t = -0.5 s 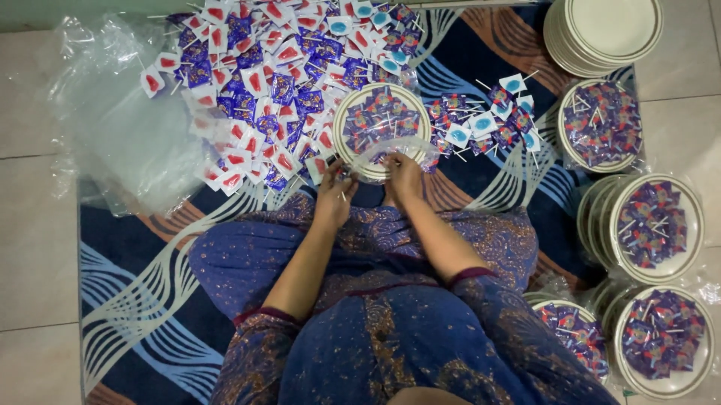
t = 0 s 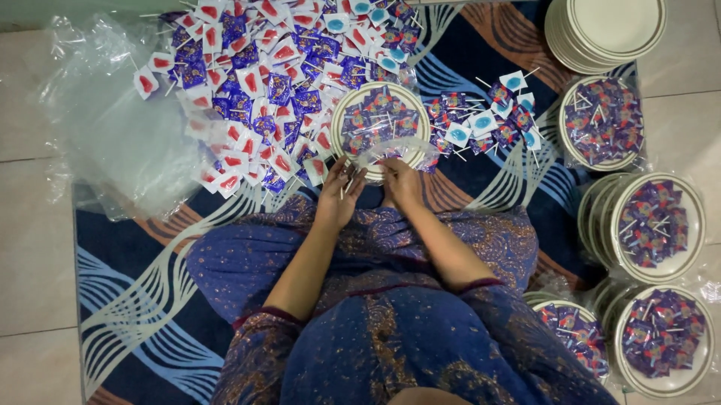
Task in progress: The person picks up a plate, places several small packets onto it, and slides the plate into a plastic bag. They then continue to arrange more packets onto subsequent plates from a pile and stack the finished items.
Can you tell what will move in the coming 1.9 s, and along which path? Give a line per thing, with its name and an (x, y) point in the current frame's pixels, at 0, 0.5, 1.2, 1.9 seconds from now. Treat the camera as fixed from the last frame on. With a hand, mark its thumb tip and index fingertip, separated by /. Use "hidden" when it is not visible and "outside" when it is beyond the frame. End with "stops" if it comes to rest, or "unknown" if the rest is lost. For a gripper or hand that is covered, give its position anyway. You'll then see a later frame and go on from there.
white and blue lollipop packet: hidden (373, 181) (384, 165) hidden
purple lollipop packet: (348, 178) (356, 183) (356, 193) (374, 186)
left hand: (348, 176)/(345, 157) (360, 183)/(358, 162) (364, 193)/(357, 170) (371, 187)/(358, 166)
right hand: (385, 169)/(379, 161) (381, 186)/(378, 182) (381, 164)/(388, 160) (391, 182)/(385, 175)

